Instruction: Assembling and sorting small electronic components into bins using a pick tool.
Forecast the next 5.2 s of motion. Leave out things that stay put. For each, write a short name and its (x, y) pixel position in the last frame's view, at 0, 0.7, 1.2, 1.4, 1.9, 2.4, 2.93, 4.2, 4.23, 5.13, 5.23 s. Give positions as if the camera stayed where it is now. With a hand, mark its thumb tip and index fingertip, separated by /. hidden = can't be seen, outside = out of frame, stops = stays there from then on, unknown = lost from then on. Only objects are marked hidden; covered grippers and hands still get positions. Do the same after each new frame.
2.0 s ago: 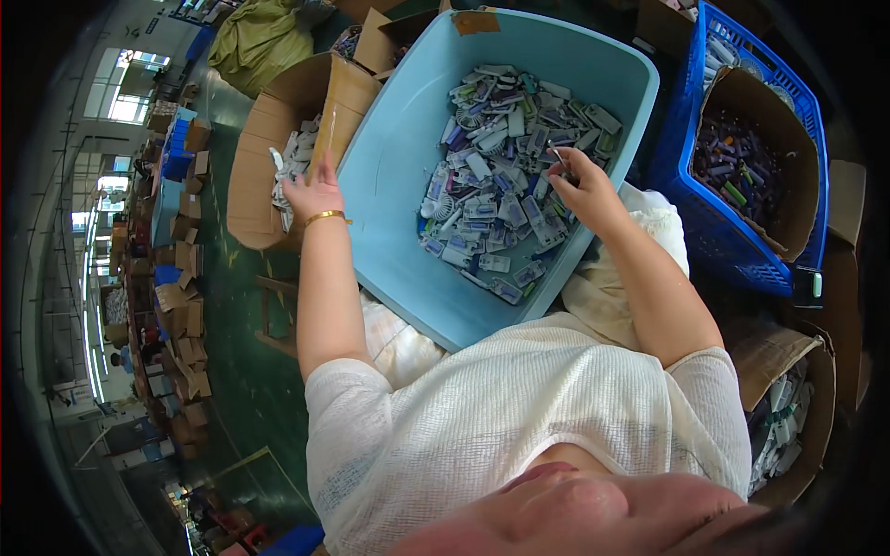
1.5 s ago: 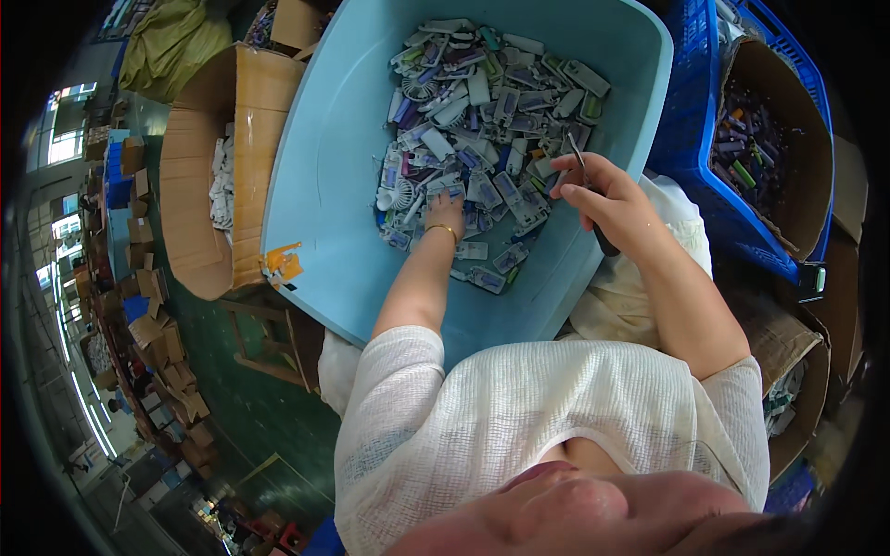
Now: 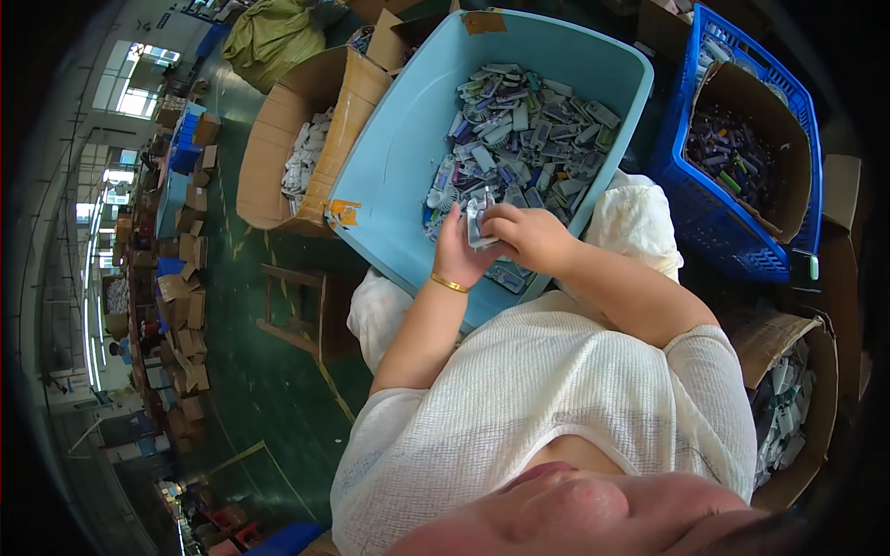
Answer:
black-handled pick tool: (498, 222) (499, 238) (499, 238) (492, 259) (502, 240) (591, 159) (662, 120) (575, 168) (569, 168) (525, 179) (515, 184)
white plastic casing: (480, 221) (470, 224) (473, 235) (484, 239) (489, 248) (458, 255) (456, 240) hidden hidden hidden hidden
purple cylindrical battery: (476, 227) (472, 234) (473, 240) (489, 224) (533, 181) (579, 137) hidden hidden hidden hidden hidden
left hand: (455, 206)/(484, 200) (450, 207)/(467, 193) (448, 213)/(470, 203) (469, 216)/(490, 214) (475, 218)/(500, 224) (443, 231)/(462, 228) (448, 229)/(465, 228) (492, 231)/(496, 213) (492, 228)/(499, 213) (477, 194)/(480, 183) (473, 187)/(480, 175)
right hand: (500, 245)/(491, 231) (507, 257)/(505, 253) (500, 243)/(498, 234) (498, 267)/(485, 258) (500, 247)/(497, 231) (567, 137)/(566, 141) (640, 116)/(661, 99) (556, 166)/(551, 165) (550, 170)/(544, 168) (516, 195)/(518, 183) (511, 202)/(513, 186)

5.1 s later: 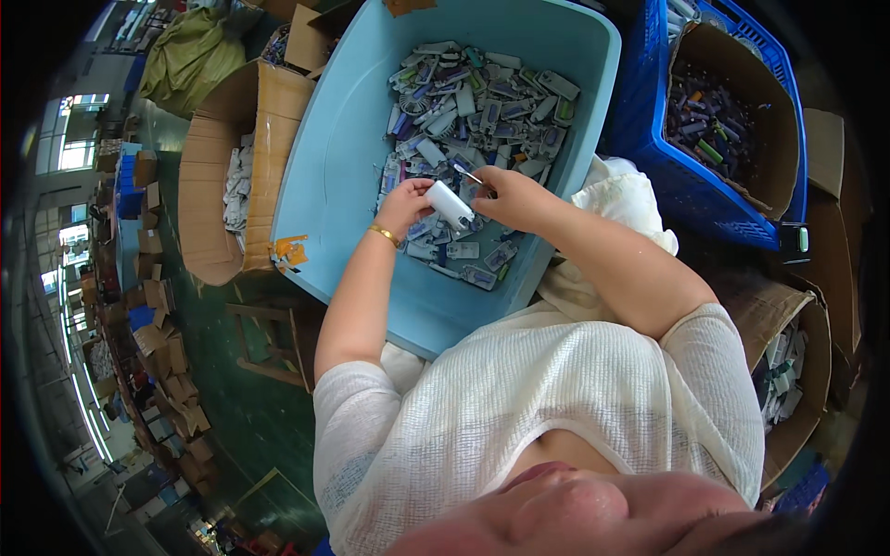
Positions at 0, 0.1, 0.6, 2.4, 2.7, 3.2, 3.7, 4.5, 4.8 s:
black-handled pick tool: (481, 183) (471, 191) (466, 227) (457, 257) (455, 257) (460, 246) (454, 274) (476, 201) (559, 159)
white plastic casing: (449, 206) (449, 208) (441, 241) (419, 234) (414, 233) (432, 245) (448, 248) (451, 254) (394, 268)
purple cylindrical battery: hidden hidden (440, 235) (422, 243) (418, 244) (434, 255) (443, 246) (458, 231) (537, 116)
left hand: (428, 199)/(430, 185) (423, 198)/(428, 181) (418, 221)/(434, 205) (398, 229)/(423, 221) (391, 228)/(419, 220) (404, 231)/(440, 223) (426, 231)/(463, 238) (428, 238)/(454, 240) (375, 257)/(401, 256)
right hand: (474, 206)/(473, 188) (469, 215)/(469, 192) (457, 242)/(456, 231) (469, 262)/(470, 263) (462, 265)/(467, 263) (461, 258)/(450, 242) (467, 282)/(457, 265) (462, 207)/(467, 211) (552, 109)/(549, 116)

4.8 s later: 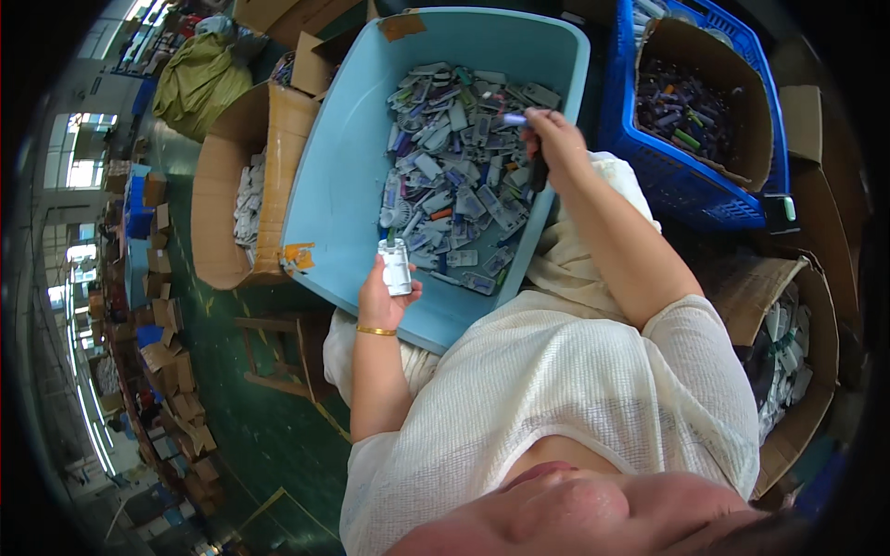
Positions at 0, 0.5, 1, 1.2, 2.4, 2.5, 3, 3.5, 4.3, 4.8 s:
light blue plastic tub: (438, 167) (438, 167) (438, 167) (438, 167) (424, 177) (423, 175) (422, 182) (424, 178) (422, 125) (423, 81)
black-handled pick tool: (538, 156) (550, 115) (494, 154) (493, 156) (580, 124) (583, 119) (577, 109) (564, 120) (559, 85) (566, 85)
white plastic casing: (395, 267) (405, 257) (224, 220) hidden hidden hidden hidden hidden hidden hidden
left hand: (377, 256)/(401, 256) (389, 247)/(410, 246) (234, 237)/(249, 217) (334, 229)/(333, 219) (368, 275)/(353, 281) (370, 274)/(355, 280) (365, 291)/(351, 293) (346, 290)/(337, 291) (272, 152)/(272, 156) (278, 30)/(275, 44)
right hand: (528, 111)/(527, 118) (541, 114)/(552, 83) (493, 168)/(488, 155) (491, 169)/(488, 159) (561, 98)/(573, 96) (565, 94)/(579, 98) (551, 93)/(562, 101) (539, 90)/(551, 104) (548, 49)/(550, 66) (582, 42)/(571, 62)

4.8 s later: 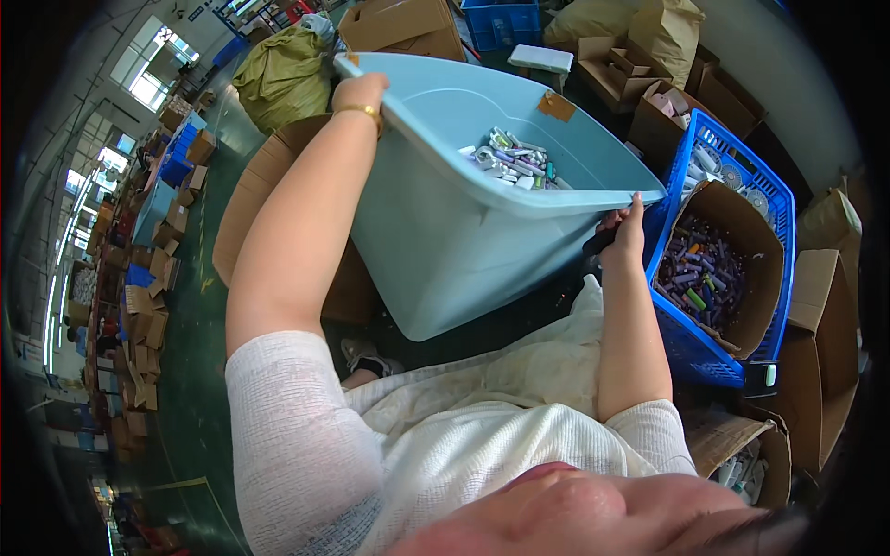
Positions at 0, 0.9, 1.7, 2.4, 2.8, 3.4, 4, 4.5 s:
light blue plastic tub: (489, 188) (478, 207) (476, 265) (479, 261) (479, 256) (482, 268) (475, 266) (475, 263)
black-handled pick tool: (609, 231) (616, 234) (582, 281) (588, 268) (587, 255) hidden hidden (473, 333)
left hand: (383, 78)/(375, 88) (350, 141)/(350, 152) (379, 342)/(373, 344) (396, 343)/(381, 347) (391, 340)/(369, 337) (393, 348)/(380, 327) (388, 349)/(386, 333) (445, 355)/(418, 319)
right hand: (637, 194)/(621, 211) (635, 200)/(623, 208) (582, 280)/(599, 276) (584, 265)/(600, 259) (585, 266)/(599, 254) (526, 291)/(526, 287) (509, 309)/(510, 308) (429, 314)/(434, 325)

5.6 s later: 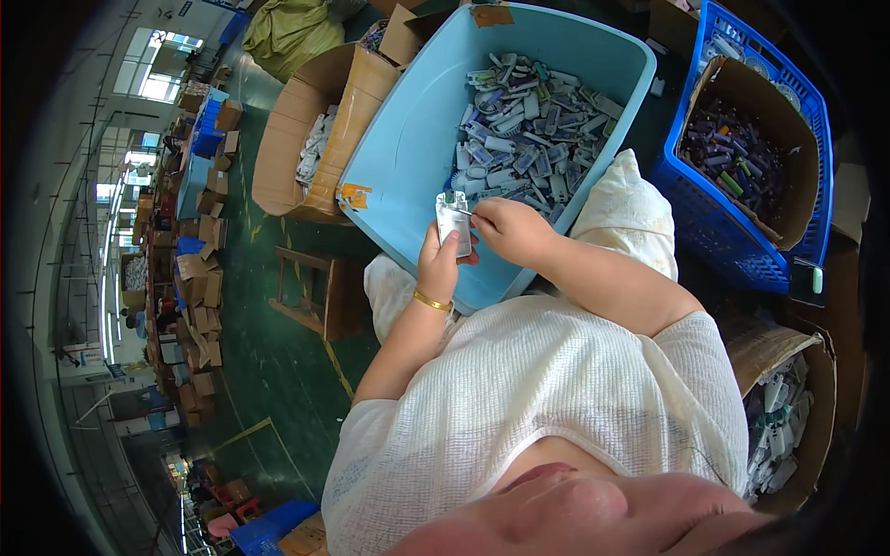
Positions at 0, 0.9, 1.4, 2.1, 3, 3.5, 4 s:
black-handled pick tool: (476, 217) (475, 218) (480, 217) (481, 203) (506, 224) (470, 203) (476, 196)
white plastic casing: (453, 224) (460, 225) (464, 221) (461, 219) (435, 210) (451, 213) (457, 206)
left hand: (453, 231)/(460, 220) (459, 235)/(464, 224) (464, 236)/(468, 226) (460, 229)/(466, 217) (441, 214)/(448, 212) (456, 221)/(458, 228) (453, 224)/(453, 227)
right hand: (478, 220)/(479, 221) (475, 222)/(481, 225) (476, 219)/(482, 225) (477, 207)/(487, 213) (489, 194)/(485, 208) (476, 208)/(482, 206) (485, 205)/(489, 202)

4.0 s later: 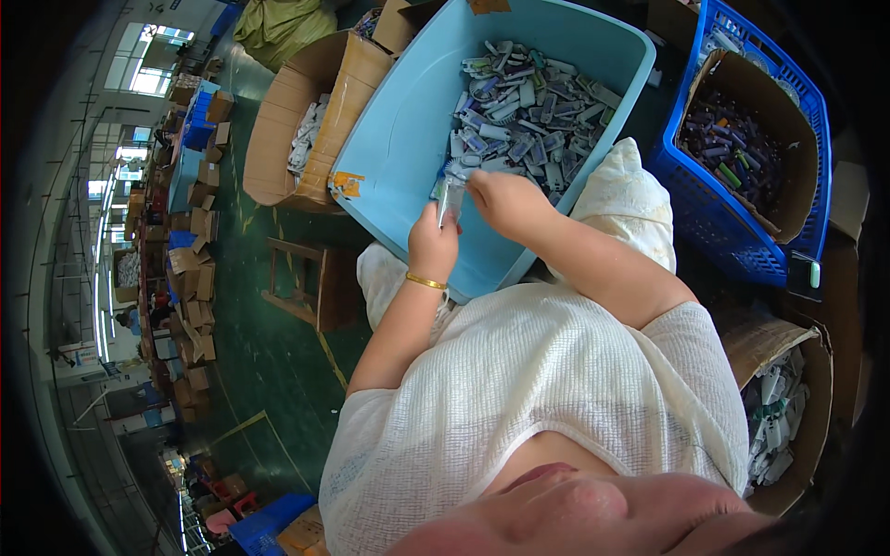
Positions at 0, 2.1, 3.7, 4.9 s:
black-handled pick tool: (470, 183) hidden (628, 113) (591, 149)
left hand: (447, 213)/(447, 215) (454, 200)/(464, 199) (531, 281)/(522, 265) (410, 226)/(372, 215)
right hand: (478, 193)/(482, 190) (467, 203)/(468, 205) (603, 108)/(618, 102) (575, 161)/(600, 128)

